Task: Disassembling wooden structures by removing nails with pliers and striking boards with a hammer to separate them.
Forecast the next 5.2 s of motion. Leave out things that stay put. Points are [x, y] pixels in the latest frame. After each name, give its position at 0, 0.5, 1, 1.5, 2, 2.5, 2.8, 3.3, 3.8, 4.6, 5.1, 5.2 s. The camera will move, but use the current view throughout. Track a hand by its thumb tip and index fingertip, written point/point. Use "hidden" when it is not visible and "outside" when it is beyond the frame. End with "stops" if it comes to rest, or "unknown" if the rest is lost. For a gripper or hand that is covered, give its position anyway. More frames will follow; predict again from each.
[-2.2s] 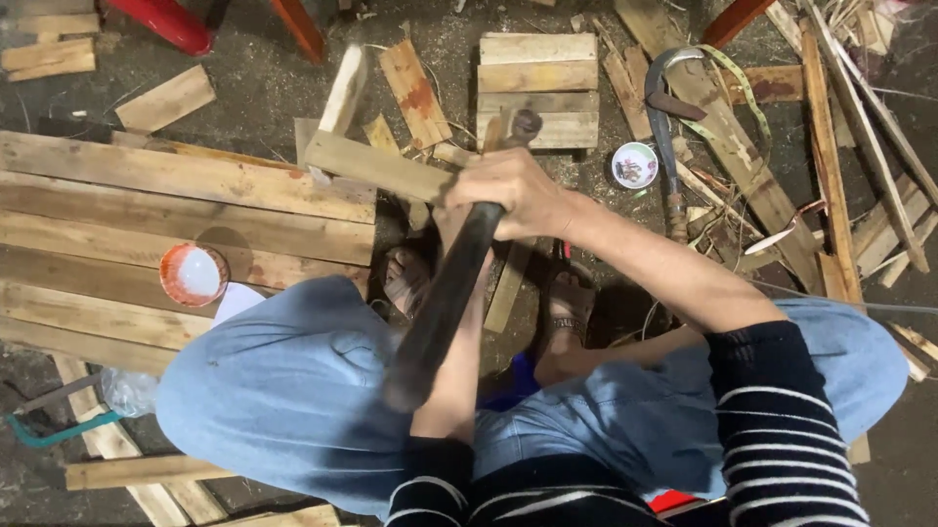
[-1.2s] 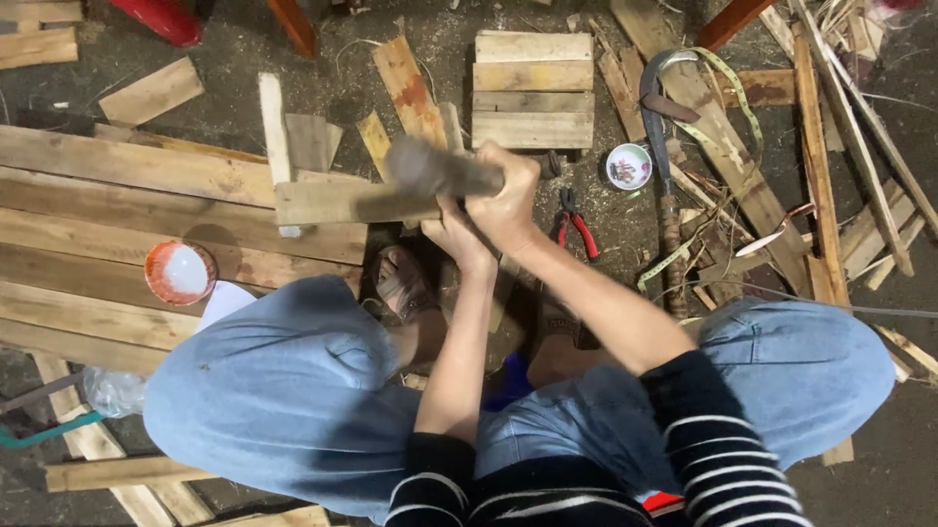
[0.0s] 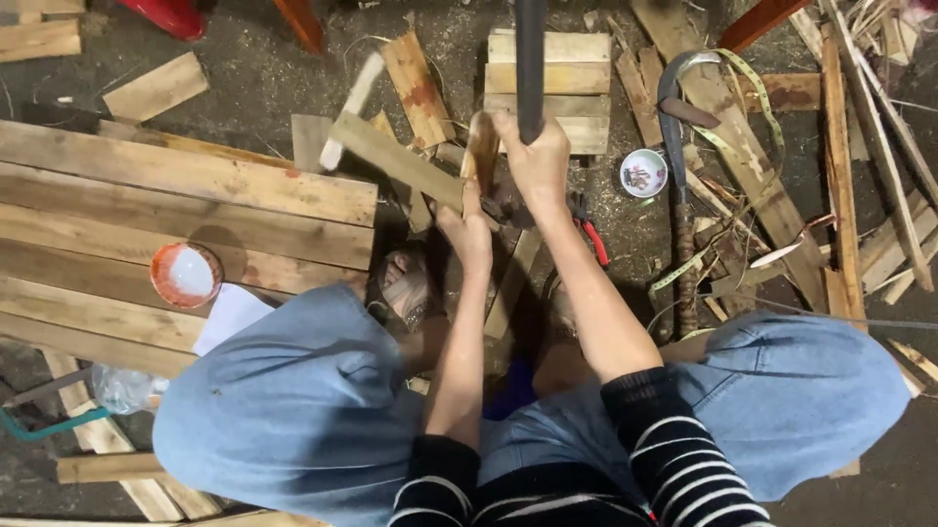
L-shaped wooden board assembly: [406, 168] [414, 183] [425, 172] [409, 169] [345, 225] [354, 216] [372, 206] [401, 241] [405, 243] [346, 229] stops
dark claw hammer: [529, 102] [495, 113] [538, 147] [547, 144] [624, 143] [589, 61] [567, 58] stops
red and black pliers: [588, 231] [588, 231] [588, 231] [588, 231] [588, 231] [588, 231] [588, 231] [588, 231] [587, 252] [679, 327] [639, 368] [632, 387]
short wooden block: [481, 149] [491, 142] [507, 187] [521, 228] stops
left hand: [472, 179]/[468, 181] [472, 198]/[482, 202] [467, 191]/[437, 201] [440, 170]/[454, 204] [380, 205]/[400, 223] [416, 196]/[401, 187] [432, 184]/[404, 167] [438, 221]/[411, 186] [433, 223]/[424, 199] [408, 207]/[359, 168] [418, 207]/[366, 161] [422, 206]/[370, 163]
right hand: [491, 116]/[512, 139] [470, 136]/[497, 147] [518, 145]/[518, 173] [512, 126]/[522, 160] [600, 103]/[592, 126] [581, 60]/[583, 74] [616, 63]/[625, 59] [555, 253]/[591, 238] [564, 251]/[588, 244] [569, 222]/[582, 174] [540, 275]/[535, 224] [562, 277]/[549, 216]

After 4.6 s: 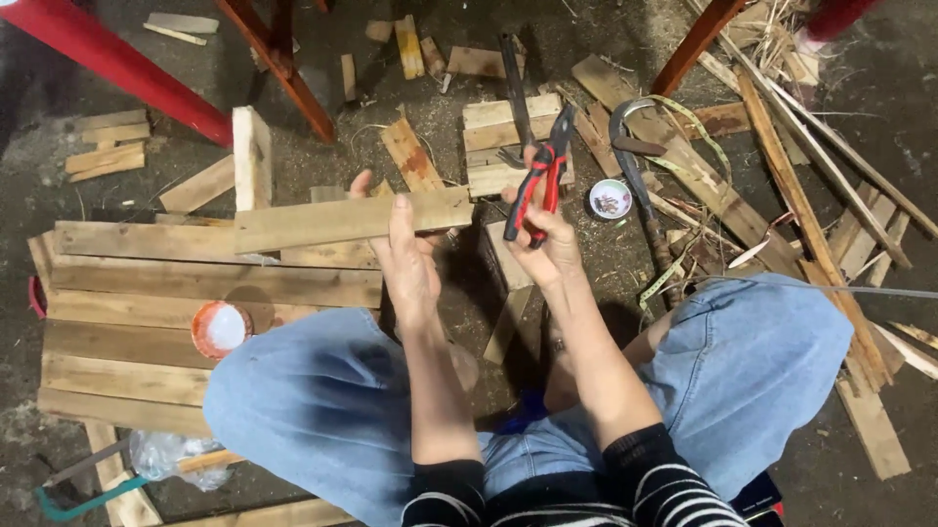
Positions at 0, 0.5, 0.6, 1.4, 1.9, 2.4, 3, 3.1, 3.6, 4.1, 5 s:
L-shaped wooden board assembly: [352, 220] [349, 217] [351, 217] [363, 241] [370, 248] [375, 242] [385, 245] [390, 248] [397, 261] [401, 253] [408, 263]
red and black pliers: [544, 173] [533, 210] [529, 222] [531, 225] [542, 237] [545, 231] [551, 209] [551, 208] [549, 225] [557, 224] [550, 208]
left hand: [396, 196]/[360, 176] [403, 196]/[364, 170] [406, 196]/[367, 172] [437, 212]/[385, 183] [439, 213]/[391, 187] [440, 210]/[394, 182] [453, 211]/[409, 187] [454, 210]/[408, 188] [457, 220]/[411, 205] [455, 215]/[410, 196] [459, 216]/[417, 208]
right hand: [525, 206]/[529, 170] [514, 260]/[503, 220] [533, 261]/[512, 209] [567, 279]/[548, 199] [551, 276]/[544, 244] [555, 272]/[537, 225] [559, 266]/[553, 189] [559, 267]/[556, 187] [552, 269]/[550, 231] [563, 272]/[552, 236] [577, 238]/[562, 210]

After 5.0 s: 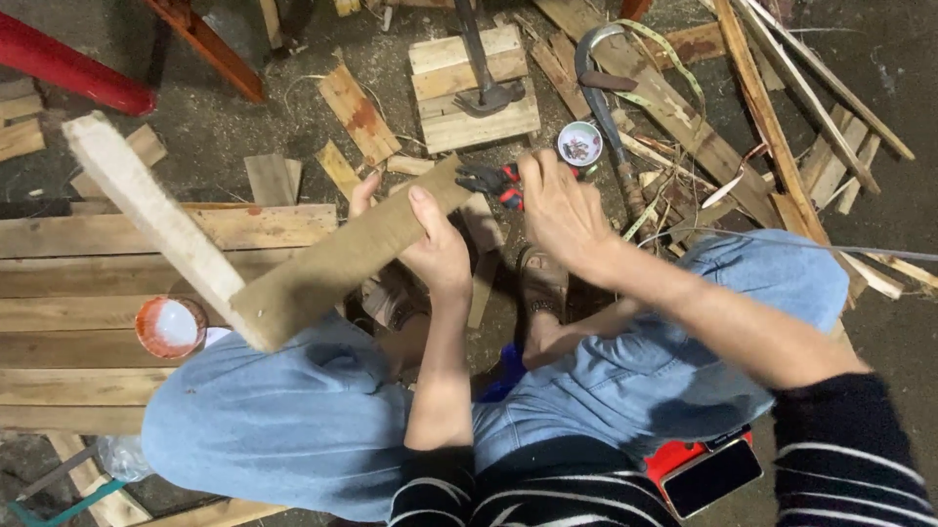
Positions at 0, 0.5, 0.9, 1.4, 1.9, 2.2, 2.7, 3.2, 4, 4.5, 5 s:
L-shaped wooden board assembly: [355, 250] [355, 189] [368, 209] [368, 222] [361, 227] [363, 230] [369, 237] [357, 228] [366, 204] [393, 200] [337, 240]
red and black pliers: [507, 184] [529, 145] [528, 164] [515, 176] [519, 176] [517, 177] [517, 182] [505, 186] [540, 156] [539, 175] [537, 170]
left hand: [408, 190]/[357, 185] [396, 160]/[372, 157] [418, 166]/[373, 156] [416, 175]/[370, 167] [420, 176]/[373, 167] [417, 179]/[369, 169] [422, 183]/[373, 178] [405, 180]/[368, 184] [383, 177]/[387, 167] [405, 178]/[407, 169] [386, 203]/[334, 205]
right hand: [546, 198]/[527, 167] [554, 178]/[539, 149] [561, 192]/[533, 137] [535, 199]/[526, 160] [543, 196]/[527, 155] [550, 204]/[528, 149] [546, 203]/[534, 174] [547, 179]/[524, 171] [536, 197]/[515, 180] [552, 201]/[527, 173] [571, 174]/[529, 111]

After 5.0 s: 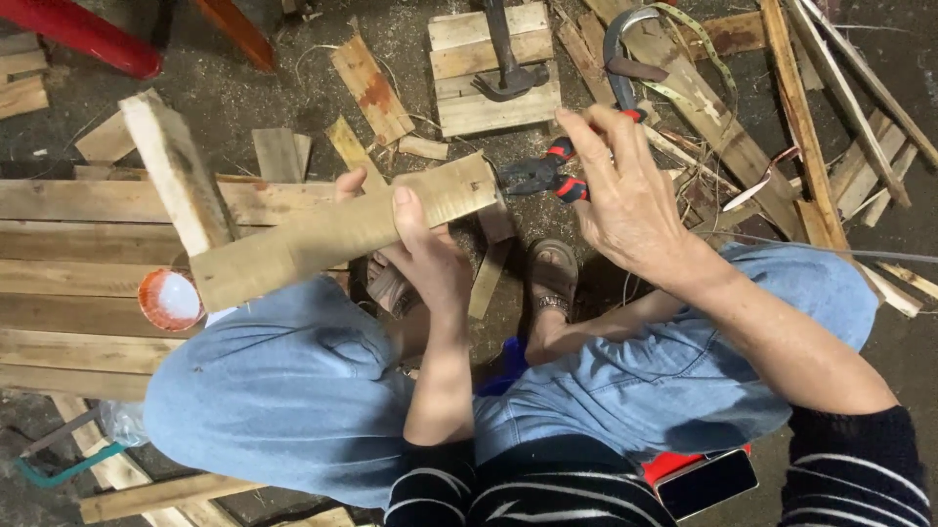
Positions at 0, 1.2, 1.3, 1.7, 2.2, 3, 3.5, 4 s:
L-shaped wooden board assembly: [346, 231] [355, 199] [362, 189] [400, 175] [421, 170] [405, 170] [405, 186] [371, 207]
red and black pliers: [561, 171] [561, 183] [567, 179] [557, 190] [555, 209] [571, 184] [576, 183] [578, 179]
left hand: [399, 196]/[344, 194] [429, 182]/[387, 150] [428, 183]/[400, 152] [459, 180]/[432, 168] [478, 185]/[469, 155] [471, 181]/[451, 150] [452, 172]/[431, 167] [462, 201]/[414, 166]
right hand: [597, 177]/[560, 109] [596, 159]/[570, 151] [612, 151]/[579, 132] [597, 169]/[546, 156] [582, 178]/[553, 175] [580, 185]/[566, 172] [585, 187]/[571, 170] [589, 172]/[573, 150]

